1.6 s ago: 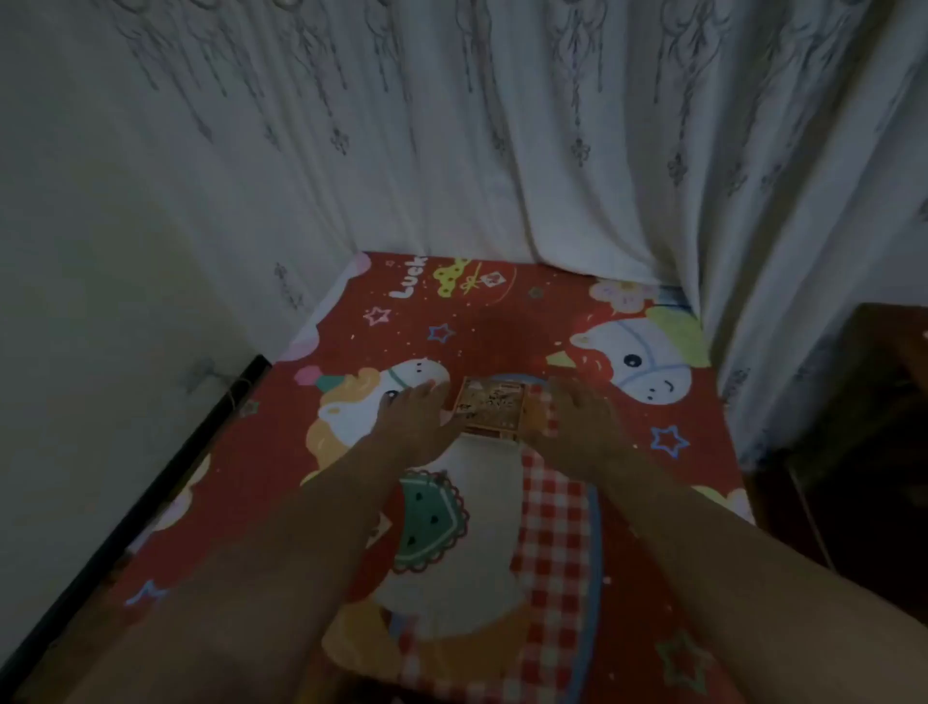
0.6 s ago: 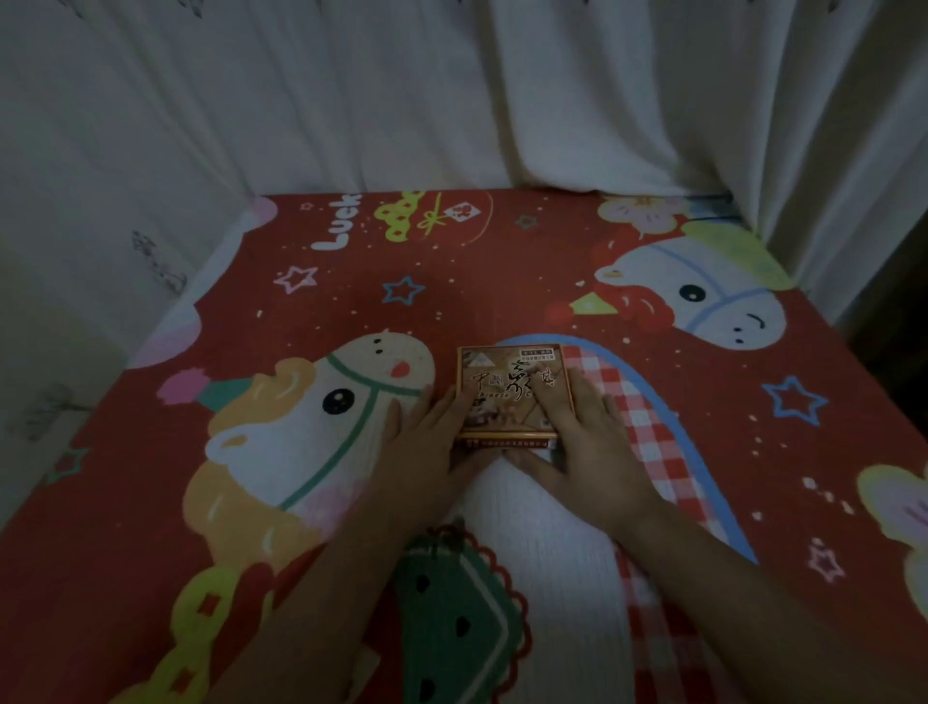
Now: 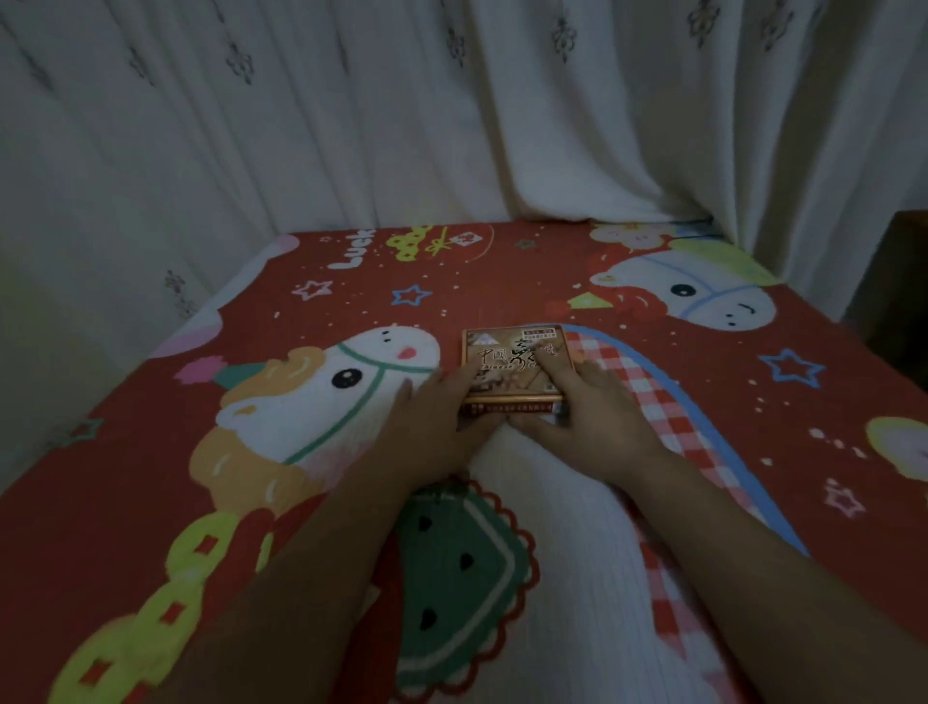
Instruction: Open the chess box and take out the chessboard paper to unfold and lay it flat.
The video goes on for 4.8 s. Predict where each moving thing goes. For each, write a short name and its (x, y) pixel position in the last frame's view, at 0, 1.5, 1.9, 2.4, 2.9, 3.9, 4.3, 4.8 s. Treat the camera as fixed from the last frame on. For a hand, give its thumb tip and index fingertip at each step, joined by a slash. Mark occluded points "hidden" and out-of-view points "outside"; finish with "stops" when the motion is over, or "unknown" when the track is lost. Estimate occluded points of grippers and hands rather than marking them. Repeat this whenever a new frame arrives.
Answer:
orange chess box lid: (513, 366) (533, 350) (493, 363) (380, 376) (340, 378) (286, 379) stops
white box of chess pieces: (513, 414) (513, 414) (513, 414) (528, 412) (524, 412) (516, 402) (507, 393) (506, 396)
red-lined chessboard paper: hidden hidden (506, 452) (506, 452) (506, 452) (506, 452) (477, 413) (477, 385)
left hand: (500, 405)/(478, 349) (500, 418)/(480, 342) (405, 401)/(425, 356) (353, 394)/(347, 421) (404, 417)/(395, 371) (486, 422)/(483, 413) (475, 412)/(479, 391) (477, 406)/(476, 384)
right hand: (515, 411)/(540, 342) (535, 432)/(605, 321) (544, 443)/(598, 332) (551, 446)/(562, 375) (545, 459)/(542, 398) (539, 438)/(535, 394) (513, 395)/(524, 348) (536, 342)/(521, 341)

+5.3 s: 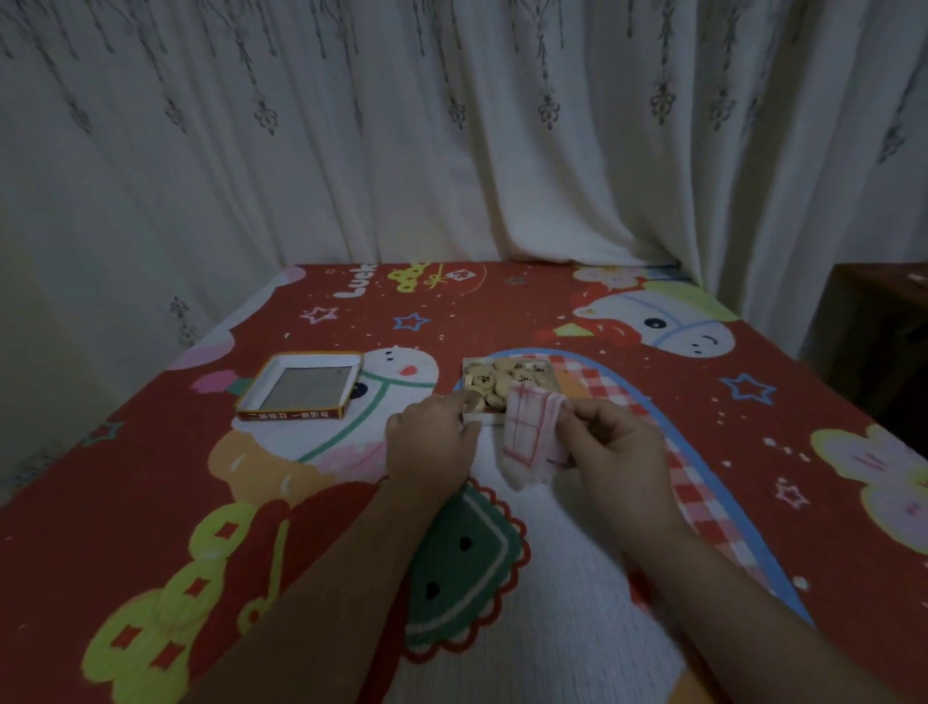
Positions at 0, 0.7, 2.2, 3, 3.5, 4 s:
red-lined chessboard paper: (534, 428) (541, 450) (524, 448) (499, 461) (550, 457) (538, 468)
left hand: (474, 409)/(469, 392) (498, 423)/(521, 463) (464, 401)/(475, 405) (459, 397)/(472, 417) (463, 404)/(460, 437) (425, 407)/(425, 432)
right hand: (564, 415)/(545, 410) (557, 416)/(541, 419) (567, 418)/(564, 444) (481, 527)/(501, 398) (603, 396)/(590, 407) (650, 407)/(645, 428)

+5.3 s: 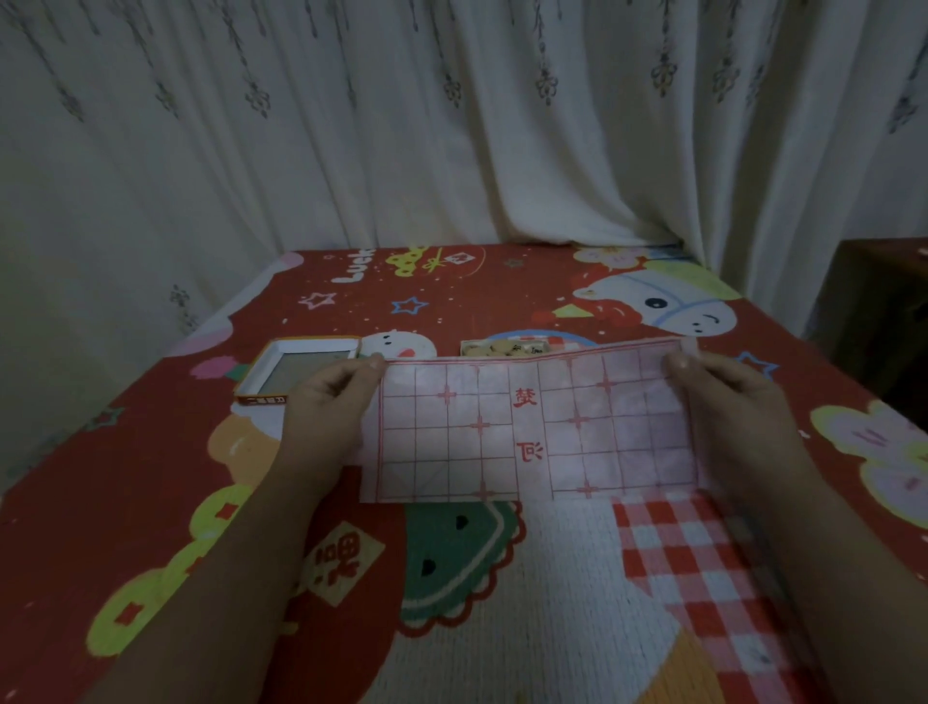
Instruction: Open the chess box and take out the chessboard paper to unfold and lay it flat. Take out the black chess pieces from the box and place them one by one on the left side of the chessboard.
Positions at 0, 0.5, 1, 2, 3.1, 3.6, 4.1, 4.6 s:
red-lined chessboard paper: (528, 425) (543, 463) (540, 518) (541, 562) (538, 540) (535, 524) stops
left hand: (377, 361)/(391, 367) (378, 361)/(428, 409) (409, 395)/(440, 464) (504, 462)/(507, 414) (453, 439)/(426, 402) (447, 438)/(424, 400) stops
right hand: (669, 357)/(656, 356) (737, 347)/(639, 388) (651, 405)/(625, 440) (505, 457)/(498, 416) (580, 436)/(612, 396) (447, 377)/(470, 331) (470, 358)/(482, 357) (460, 352)/(470, 356)

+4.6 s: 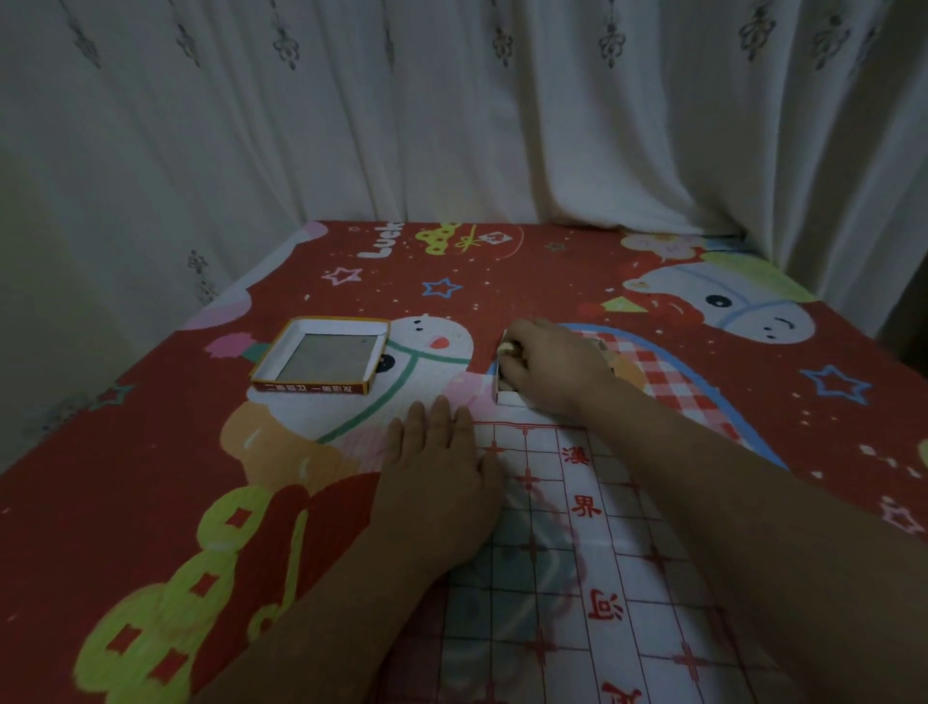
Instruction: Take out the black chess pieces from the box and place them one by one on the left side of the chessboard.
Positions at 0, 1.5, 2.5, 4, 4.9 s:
handful of wooden chess pieces: (510, 351) (596, 434) (603, 457) (666, 501) (609, 481)
round wooden piece, red character: hidden hidden (612, 378) hidden (757, 518)
left hand: (489, 450)/(461, 398) (547, 359)/(606, 366) (560, 408)/(614, 415) (682, 417)/(707, 454) (619, 421)/(635, 404)
right hand: (504, 347)/(514, 351) (602, 346)/(597, 378) (635, 376)/(611, 382) (736, 454)/(718, 427) (780, 427)/(765, 422)

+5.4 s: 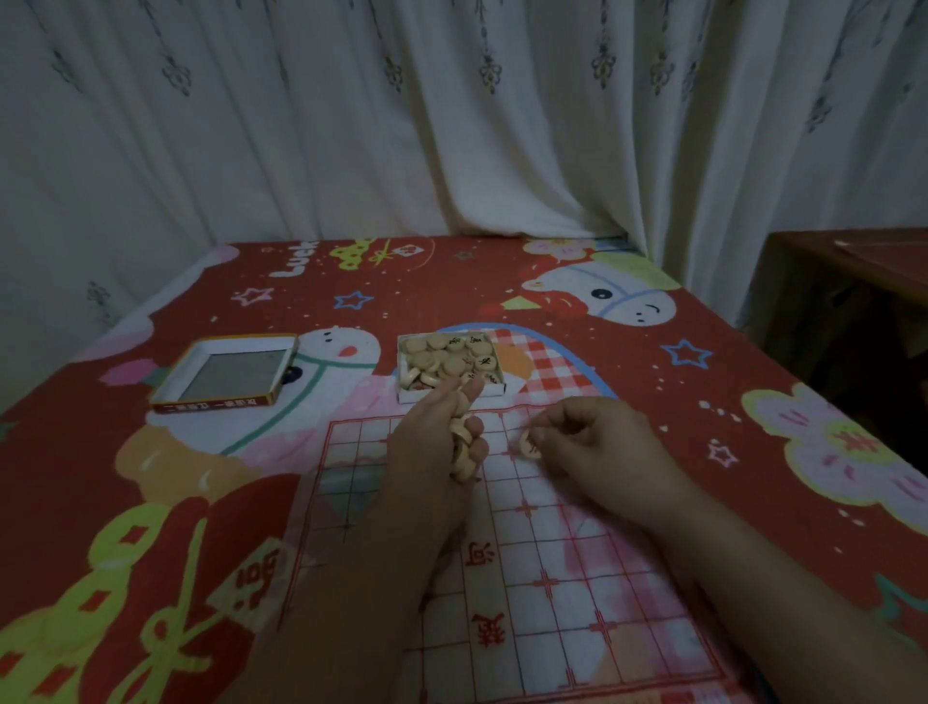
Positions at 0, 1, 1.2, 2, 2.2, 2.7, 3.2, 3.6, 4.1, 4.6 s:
handful of wooden chess pieces: (463, 440) (486, 449) (481, 453) (461, 445) (462, 442) (476, 457) (484, 454) (492, 462) (465, 443) (392, 420)
round wooden piece, red character: (531, 444) hidden hidden (507, 457) stops
round wooden piece, black character: hidden (504, 383) (505, 389) (585, 398) (581, 403) hidden hidden hidden hidden hidden
round wooden piece, black character: hidden hidden hidden hidden hidden (481, 431) (500, 407) (520, 391) (569, 373) (508, 414)
left hand: (460, 392)/(467, 374) (492, 373)/(515, 394) (493, 369)/(513, 409) (470, 409)/(469, 385) (461, 386)/(477, 394) (445, 354)/(502, 417) (467, 357)/(517, 429) (513, 379)/(511, 418) (456, 361)/(490, 403) (381, 355)/(401, 373)
right hand: (533, 428)/(529, 438) (511, 394)/(501, 370) (501, 412)/(499, 370) (567, 403)/(580, 401) (574, 403)/(580, 385) (496, 435)/(482, 423) (513, 398)/(510, 423) (532, 384)/(520, 394) (563, 381)/(565, 363) (505, 423)/(502, 394)

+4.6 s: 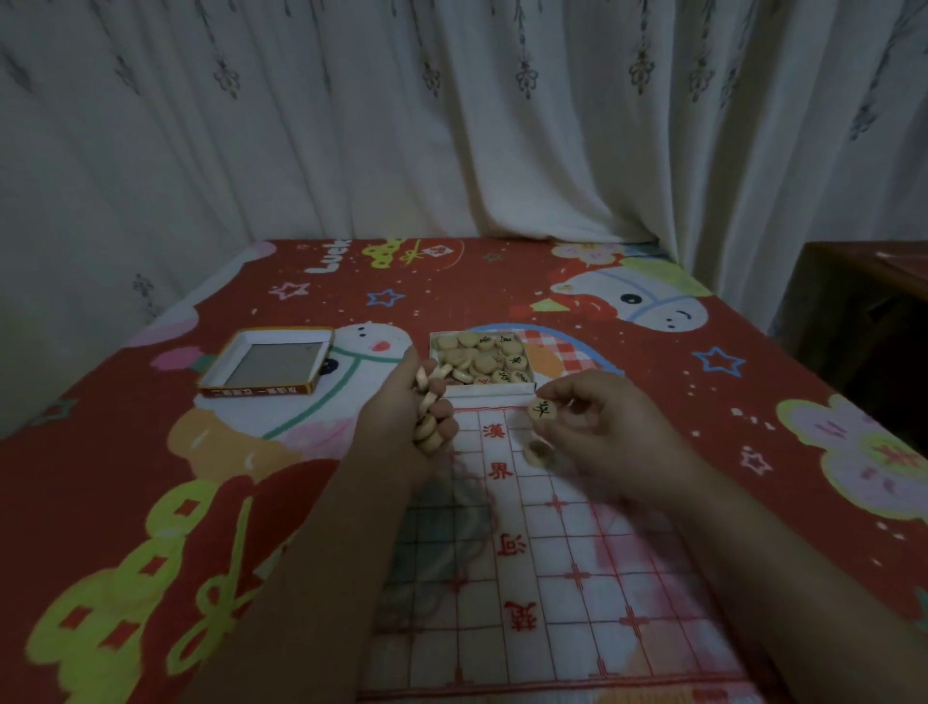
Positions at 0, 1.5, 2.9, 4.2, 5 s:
handful of wooden chess pieces: (428, 412) (396, 457) (372, 428) (365, 438) (391, 451)
round wooden piece, black character: (542, 411) hidden hidden (447, 417) hidden
round wooden piece, black character: hidden (437, 399) (419, 431) (419, 431) hidden
round wooden piece, black character: hidden hidden hidden (475, 379) (394, 426)
left hand: (420, 349)/(438, 367) (422, 358)/(429, 421) (373, 377)/(388, 357) (329, 344)/(382, 380) (336, 330)/(410, 343)
right hand: (539, 419)/(536, 392) (436, 414)/(431, 382) (425, 412)/(418, 392) (466, 387)/(473, 360) (400, 443)/(387, 408)

